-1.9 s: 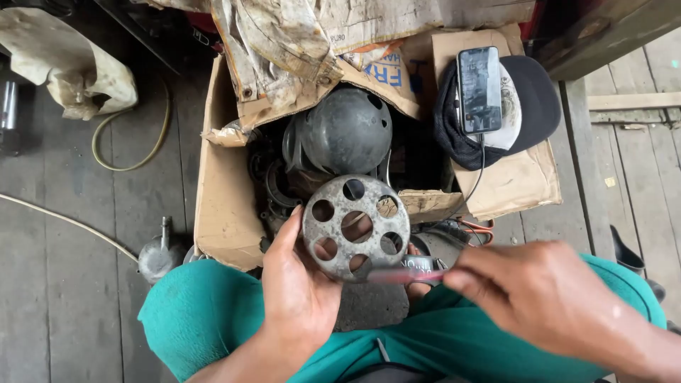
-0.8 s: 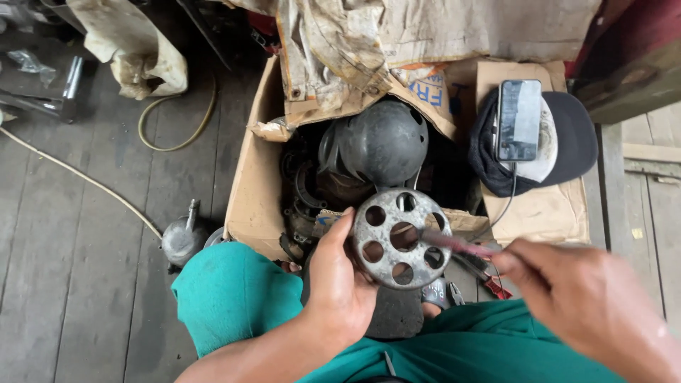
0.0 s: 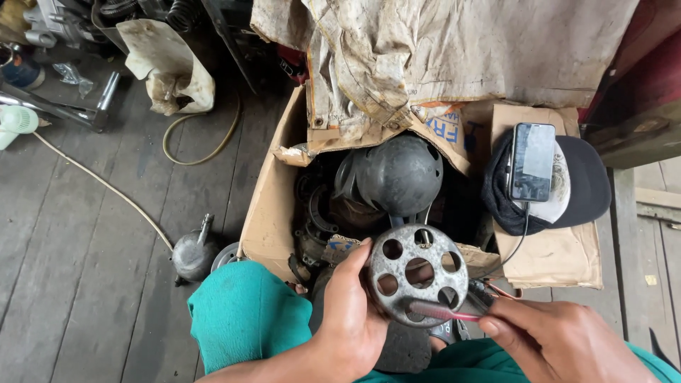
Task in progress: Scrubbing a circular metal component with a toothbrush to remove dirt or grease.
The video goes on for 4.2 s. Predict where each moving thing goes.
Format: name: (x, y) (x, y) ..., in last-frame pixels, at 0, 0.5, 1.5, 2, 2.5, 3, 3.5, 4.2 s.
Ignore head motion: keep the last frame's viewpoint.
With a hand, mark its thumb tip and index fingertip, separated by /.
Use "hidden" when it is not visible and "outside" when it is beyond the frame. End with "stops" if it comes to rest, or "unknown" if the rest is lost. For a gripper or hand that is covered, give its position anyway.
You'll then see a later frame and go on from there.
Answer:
round metal drum with holes: (418, 274) (421, 282) (417, 278) (414, 275) (411, 270) (412, 278) (413, 283) (409, 286)
pink toothbrush: (473, 318) (507, 263) (499, 268) (469, 296) (489, 274) (491, 273) (488, 281) (506, 285)
left hand: (362, 243)/(398, 244) (367, 247)/(400, 249) (367, 244)/(416, 249) (365, 241)/(396, 240) (363, 241)/(395, 240) (366, 243)/(399, 245) (363, 245)/(397, 247) (357, 247)/(389, 248)
right hand: (495, 332)/(492, 319) (524, 278)/(531, 289) (486, 317)/(496, 321) (482, 307)/(494, 317) (481, 314)/(499, 322) (484, 311)/(495, 317) (504, 293)/(506, 300) (523, 292)/(535, 299)

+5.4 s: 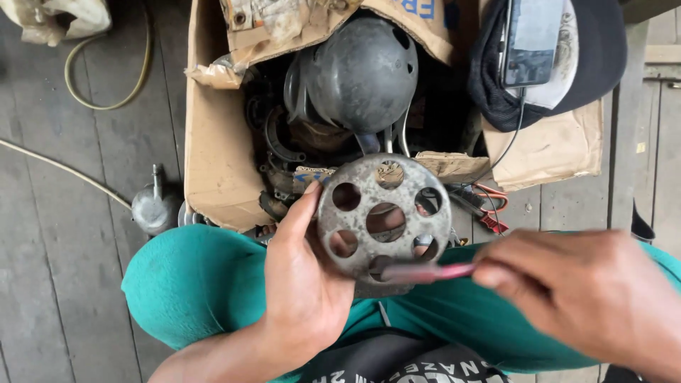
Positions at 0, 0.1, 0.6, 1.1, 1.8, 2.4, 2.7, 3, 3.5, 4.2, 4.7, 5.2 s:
round metal drum with holes: (385, 221) (386, 219) (377, 222) (369, 225) (373, 224) (372, 228) (370, 227) (374, 229) (384, 233) (421, 253) (421, 256) (393, 237)
pink toothbrush: (466, 270) (510, 207) (493, 245) (470, 266) (473, 271) (470, 276) (468, 269) (470, 274) (477, 244) (490, 235) (480, 251) (463, 271)
left hand: (312, 190)/(350, 178) (313, 189)/(347, 180) (303, 192)/(343, 178) (296, 195)/(331, 181) (301, 192)/(338, 179) (301, 197)/(339, 182) (303, 196)/(342, 180) (303, 196)/(342, 182) (314, 197)/(353, 189) (359, 209)/(384, 222) (363, 213)/(387, 231) (321, 205)/(349, 197)
right hand: (495, 263)/(495, 256) (526, 206)/(530, 208) (509, 251)/(508, 249) (486, 273)/(499, 267) (486, 273)/(505, 266) (482, 277)/(502, 274) (490, 259)/(510, 261) (501, 245)/(519, 244) (496, 247)/(508, 248) (503, 232)/(512, 237) (491, 251)/(508, 261) (477, 275)/(499, 268)

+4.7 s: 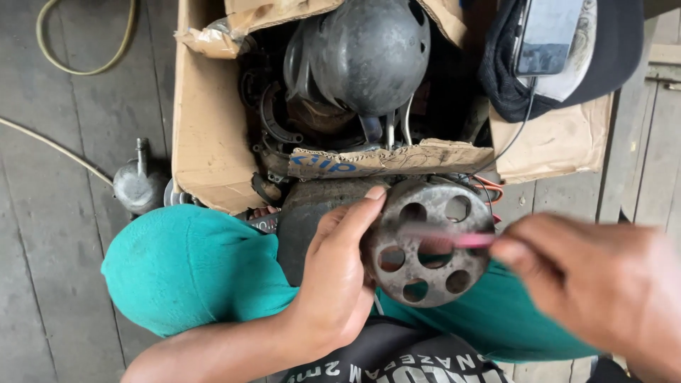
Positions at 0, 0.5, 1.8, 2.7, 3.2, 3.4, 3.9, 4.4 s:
round metal drum with holes: (432, 245) (402, 224) (377, 213) (378, 211) (374, 212) (379, 211) (373, 210) (388, 208)
pink toothbrush: (490, 240) (472, 261) (463, 277) (482, 266) (481, 268) (534, 211) (479, 260) (511, 230)
left hand: (371, 197)/(396, 217) (326, 187)/(356, 180) (302, 174)/(341, 158) (301, 174)/(340, 161) (297, 179)/(338, 165) (303, 176)/(342, 161) (295, 177)/(336, 161) (306, 173)/(348, 163)
right hand: (502, 241)/(517, 252) (486, 266)/(509, 259) (515, 228)/(539, 232) (495, 269)/(521, 265) (491, 275)/(513, 270) (546, 216)/(558, 222) (496, 265)/(516, 259) (525, 234)/(529, 238)

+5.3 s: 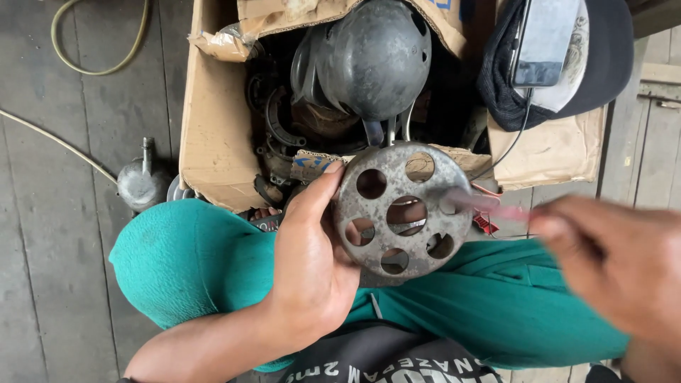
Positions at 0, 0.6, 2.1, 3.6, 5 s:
round metal drum with holes: (404, 212) (404, 216) (420, 221) (406, 203) (394, 194)
pink toothbrush: (530, 216) (524, 217) (557, 222) (500, 254) (536, 225)
left hand: (332, 171)/(368, 168) (332, 171)/(366, 166) (370, 177)/(409, 211) (358, 170)/(374, 188) (328, 154)/(379, 147)
right hand: (534, 218)/(540, 226) (533, 213)/(536, 217) (578, 246)/(565, 229) (514, 258)/(520, 261) (545, 229)/(542, 234)

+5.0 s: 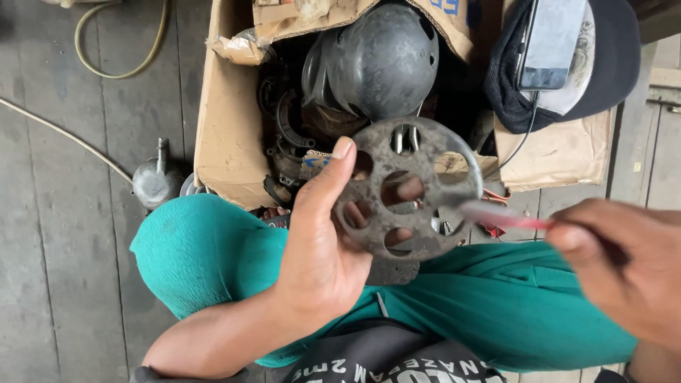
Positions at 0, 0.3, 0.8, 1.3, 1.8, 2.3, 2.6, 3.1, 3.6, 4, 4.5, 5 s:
round metal drum with holes: (405, 189) (403, 187) (399, 179) (413, 180) (419, 188) (417, 190) (416, 190) (419, 191) (415, 190) (418, 192) (421, 193) (428, 205)
pink toothbrush: (545, 224) (570, 219) (530, 223) (510, 241) (486, 257) (487, 257) (482, 257) (479, 268) (482, 257) (499, 238) (504, 243) (515, 240)
left hand: (342, 150)/(390, 145) (332, 151)/(373, 149) (325, 160)/(352, 142) (338, 165)/(363, 146) (353, 173)/(376, 155) (353, 173)/(377, 153) (351, 171)/(376, 158) (354, 177)/(368, 163) (350, 171)/(377, 156) (352, 173)/(379, 160) (356, 176)/(377, 159) (387, 181)/(411, 168)
right hand: (554, 228)/(551, 233) (576, 221)/(576, 223) (537, 228)/(541, 230) (522, 246)/(523, 250) (494, 262)/(500, 259) (492, 259)/(499, 259) (493, 260)/(500, 259) (489, 269)/(498, 272) (490, 261)/(498, 257) (508, 239)/(516, 244) (510, 245)/(520, 252) (524, 246)/(532, 249)

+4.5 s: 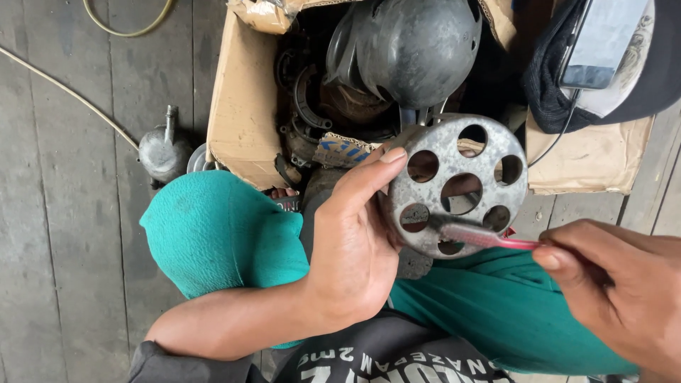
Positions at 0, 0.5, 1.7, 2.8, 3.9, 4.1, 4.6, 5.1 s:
round metal drum with holes: (458, 187) (465, 201) (466, 202) (440, 199) stops
pink toothbrush: (530, 246) (541, 243) (543, 227) (521, 273) (536, 240) (518, 265) (527, 256) (529, 254)
left hand: (388, 164)/(410, 147) (422, 172)/(448, 159) (415, 173)/(446, 157) (385, 159)/(415, 150) (380, 160)/(414, 150) (380, 157)/(414, 146) (384, 157)/(420, 148) (382, 159)/(411, 147)
right hand: (537, 249)/(546, 257) (551, 250)/(556, 254) (566, 238)/(562, 230) (542, 278)/(557, 276) (562, 247)/(572, 248) (543, 271)/(565, 271) (550, 264)/(563, 265) (552, 263)/(565, 266)

